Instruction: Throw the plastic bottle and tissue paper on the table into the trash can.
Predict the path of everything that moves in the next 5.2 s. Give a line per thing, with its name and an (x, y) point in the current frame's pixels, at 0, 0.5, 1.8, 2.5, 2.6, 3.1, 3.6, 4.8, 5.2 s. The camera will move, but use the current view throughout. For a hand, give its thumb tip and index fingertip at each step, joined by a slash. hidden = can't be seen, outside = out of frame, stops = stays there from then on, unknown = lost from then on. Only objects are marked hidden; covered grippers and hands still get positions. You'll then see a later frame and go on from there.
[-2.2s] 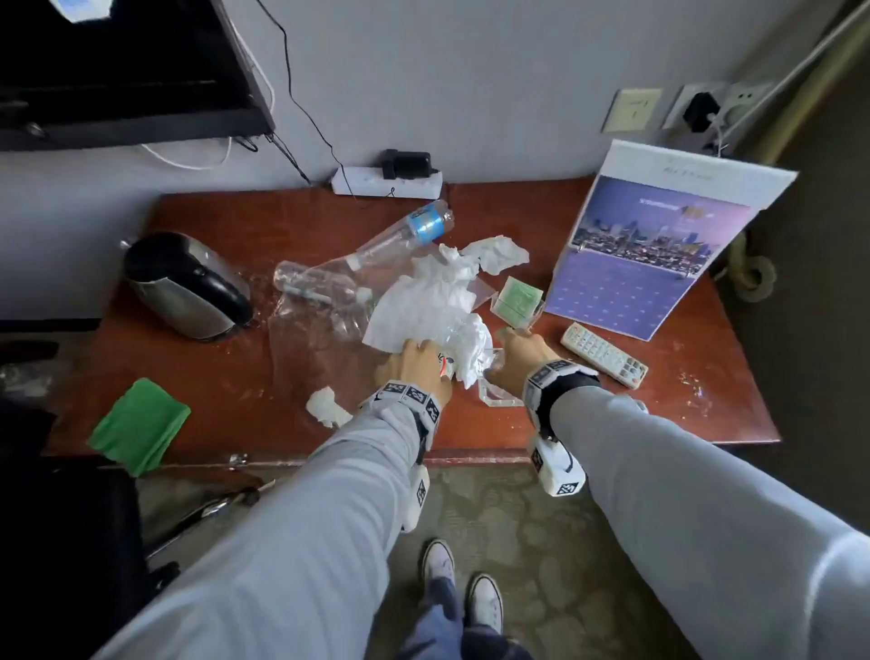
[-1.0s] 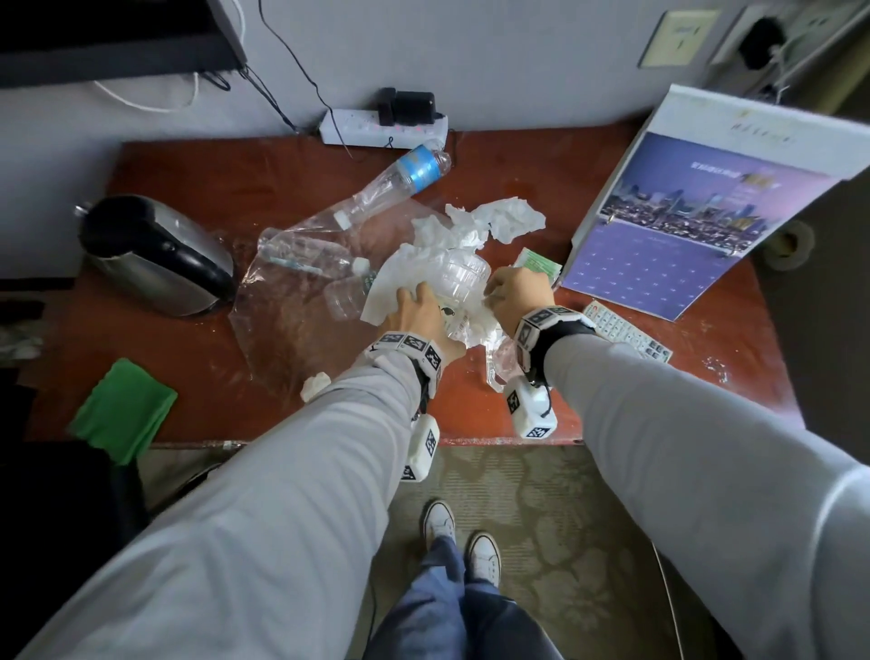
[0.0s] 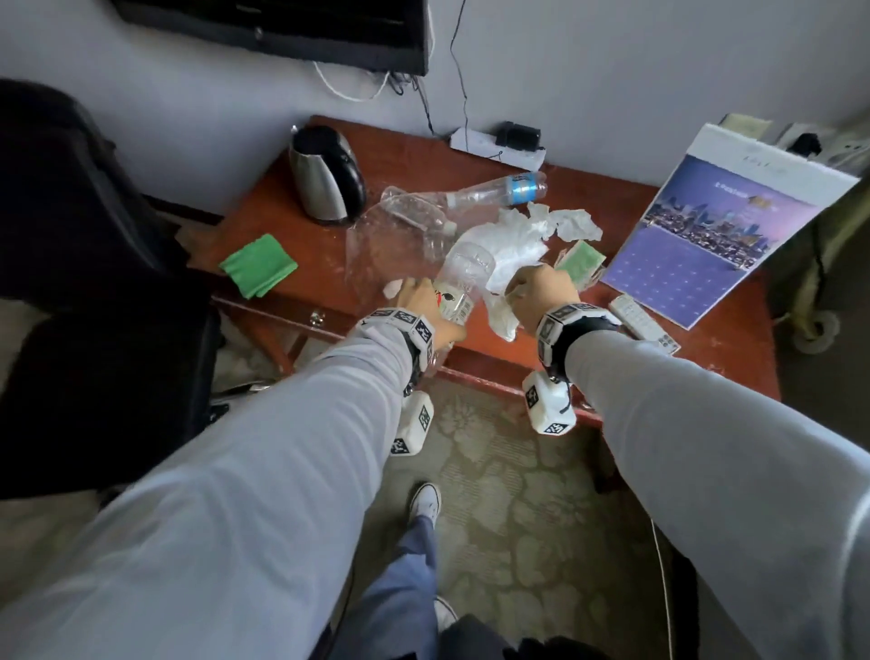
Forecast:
clear bottle with red and white label: (458, 290) (264, 474) outside outside stops
crumpled white tissue: (502, 314) (313, 458) outside hidden hidden hidden hidden hidden hidden
clear plastic bag: (387, 249) (387, 249) (387, 249) (387, 249) (387, 249) (387, 249) (387, 249) (387, 249) (413, 233)
long white tissue piece: hidden hidden hidden hidden hidden hidden hidden (530, 277) (546, 259)
left hand: (462, 333)/(426, 292) (272, 524)/(230, 495) outside outside outside (329, 453)/(326, 439) (457, 320)/(457, 306) (455, 286)/(474, 241) (463, 239)/(475, 212)
right hand: (523, 292)/(509, 298) (321, 432)/(315, 437) outside outside outside (397, 452)/(389, 441) (572, 335)/(564, 327) (533, 275)/(549, 271) (560, 252)/(564, 248)

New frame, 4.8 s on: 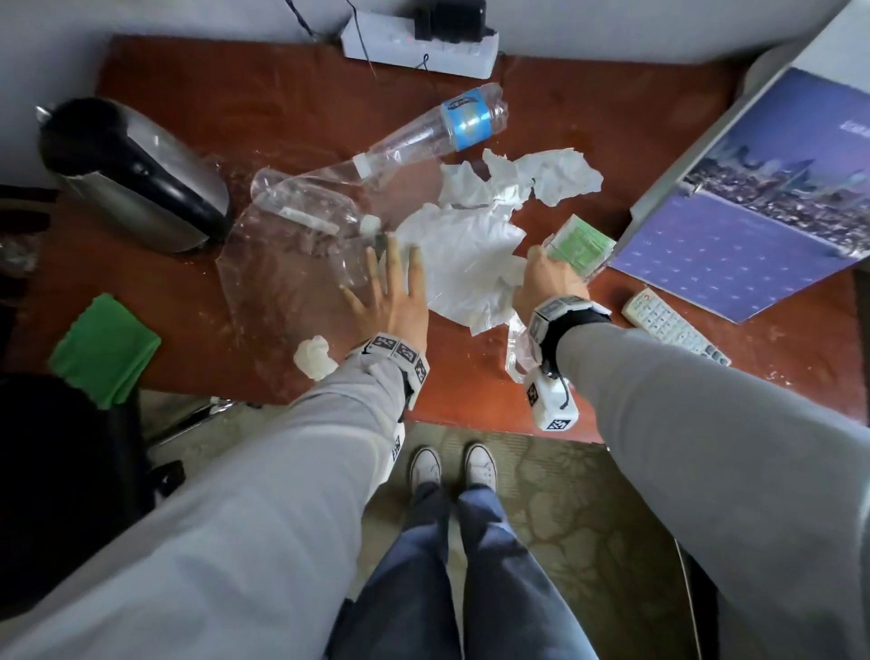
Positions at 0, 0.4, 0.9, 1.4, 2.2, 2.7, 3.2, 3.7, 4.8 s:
clear plastic bag: (292, 279) (317, 248) (393, 177) (400, 93) (134, 575) outside outside outside outside
long white tissue piece: (506, 283) (527, 263) (558, 243) (549, 257) outside outside outside outside outside
left hand: (398, 324)/(411, 248) (391, 265)/(402, 207) (409, 199)/(413, 144) (299, 118)/(322, 72) outside outside outside outside outside
right hand: (510, 281)/(533, 268) (549, 253)/(553, 237) (602, 224)/(598, 208) (602, 235)/(595, 195) outside/(314, 653) outside outside outside outside

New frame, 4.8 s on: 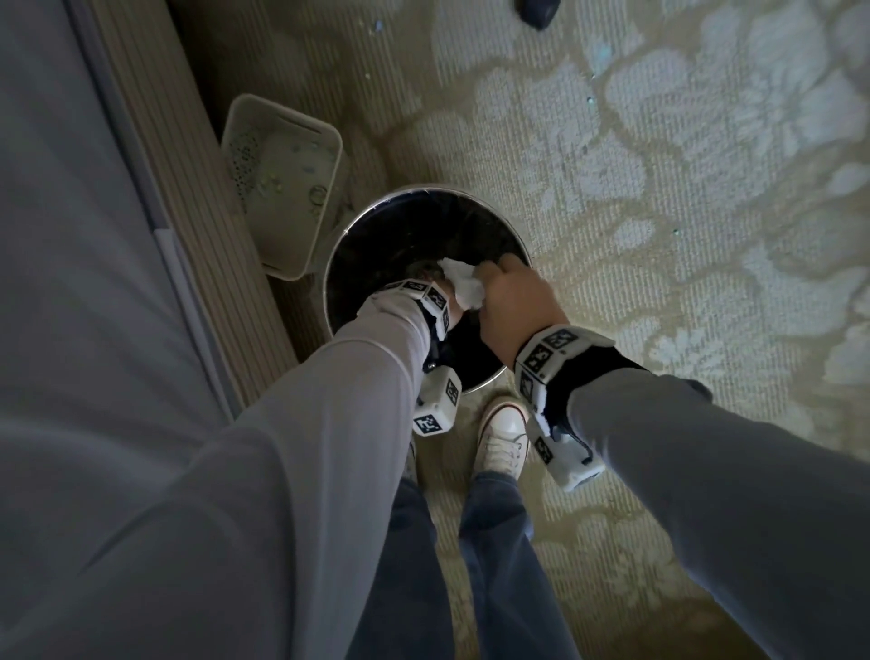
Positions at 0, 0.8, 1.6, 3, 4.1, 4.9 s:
clear plastic bag: (415, 252) (372, 239) hidden hidden hidden hidden
long white tissue piece: (462, 282) (441, 294) hidden hidden hidden hidden
left hand: (451, 307)/(442, 299) (415, 322)/(413, 305) unknown
right hand: (489, 306)/(482, 280) (458, 340)/(460, 270) unknown

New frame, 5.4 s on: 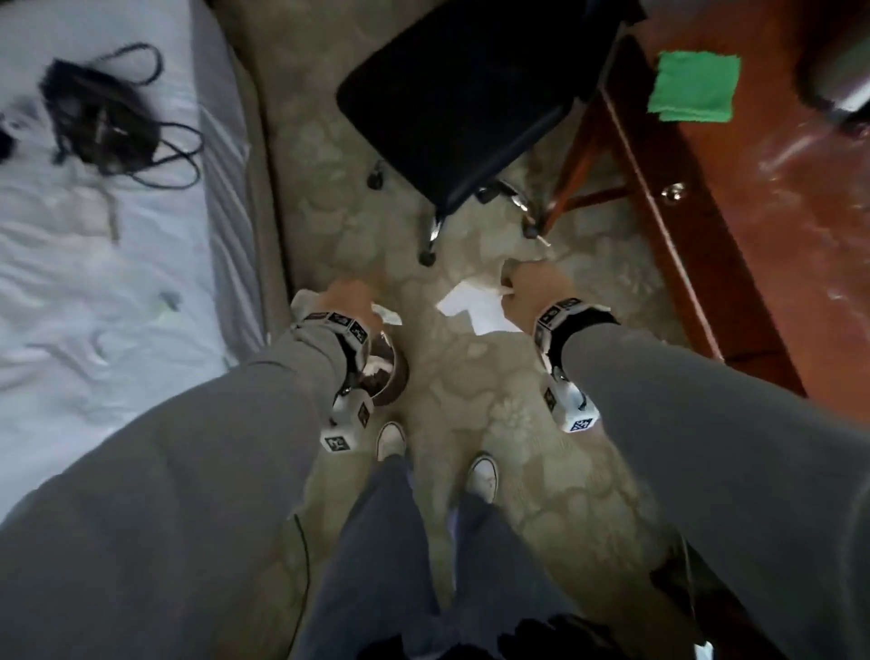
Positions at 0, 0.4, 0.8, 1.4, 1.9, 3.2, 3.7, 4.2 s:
small white tissue wad: (387, 316) (301, 361) (327, 362) (353, 363) hidden hidden hidden hidden
large flat white tissue: (478, 306) (351, 318) (346, 346) (367, 359) (362, 358) hidden hidden hidden
left hand: (374, 315)/(366, 307) (296, 364)/(289, 353) (327, 365)/(323, 354) (363, 381)/(357, 374) (358, 381)/(351, 370) outside outside outside
right hand: (512, 298)/(508, 288) (367, 308)/(369, 290) (360, 342)/(360, 332) (367, 375)/(367, 368) (363, 374)/(362, 360) outside outside outside

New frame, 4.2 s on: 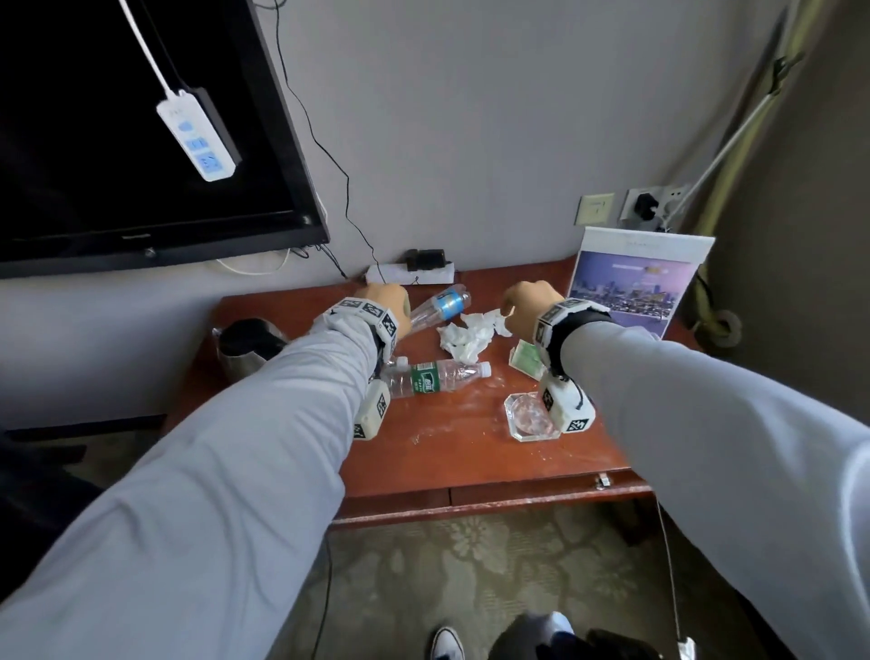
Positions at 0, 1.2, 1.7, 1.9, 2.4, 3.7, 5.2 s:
clear bottle with green label: (435, 377) (437, 384) (417, 369) (405, 348) (408, 393) outside hidden
small white tissue scrap: (464, 348) (457, 347) (469, 308) (469, 308) (486, 380) outside hidden
left hand: (405, 321)/(409, 322) (436, 397)/(443, 370) (423, 385)/(404, 366) (415, 360)/(388, 343) (431, 416)/(379, 384) outside outside
right hand: (515, 318)/(503, 317) (472, 357)/(460, 350) (482, 319)/(469, 315) (483, 315)/(478, 312) (504, 382)/(490, 370) outside outside

